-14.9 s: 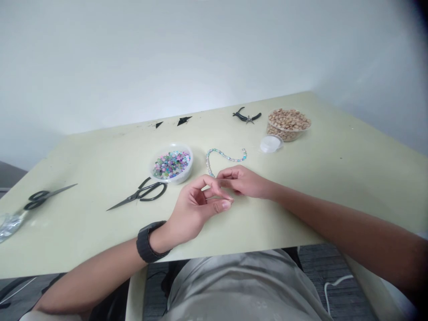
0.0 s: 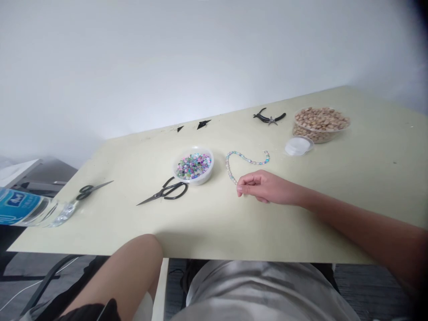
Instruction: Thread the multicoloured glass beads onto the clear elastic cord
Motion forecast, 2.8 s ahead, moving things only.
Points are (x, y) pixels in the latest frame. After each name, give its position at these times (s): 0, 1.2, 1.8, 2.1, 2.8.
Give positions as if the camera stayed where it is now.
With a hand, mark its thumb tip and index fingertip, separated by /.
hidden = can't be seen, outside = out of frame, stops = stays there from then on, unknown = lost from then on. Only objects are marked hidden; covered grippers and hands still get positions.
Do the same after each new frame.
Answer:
clear cord strung with multicoloured beads: (239, 155) (251, 152) (263, 160) stops

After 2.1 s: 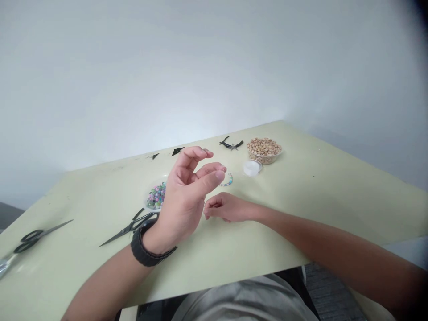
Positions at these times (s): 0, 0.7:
left hand: (225, 173)/(206, 158) (216, 163)/(207, 165)

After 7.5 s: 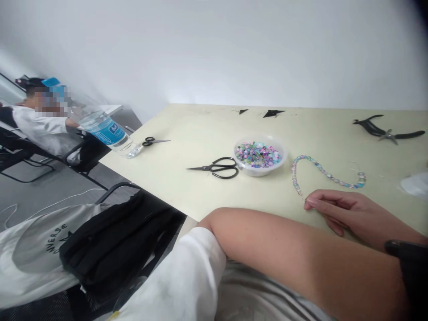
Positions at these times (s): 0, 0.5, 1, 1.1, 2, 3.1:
clear cord strung with multicoloured beads: (313, 161) (322, 160) (331, 159) (332, 160) (336, 162) (336, 162)

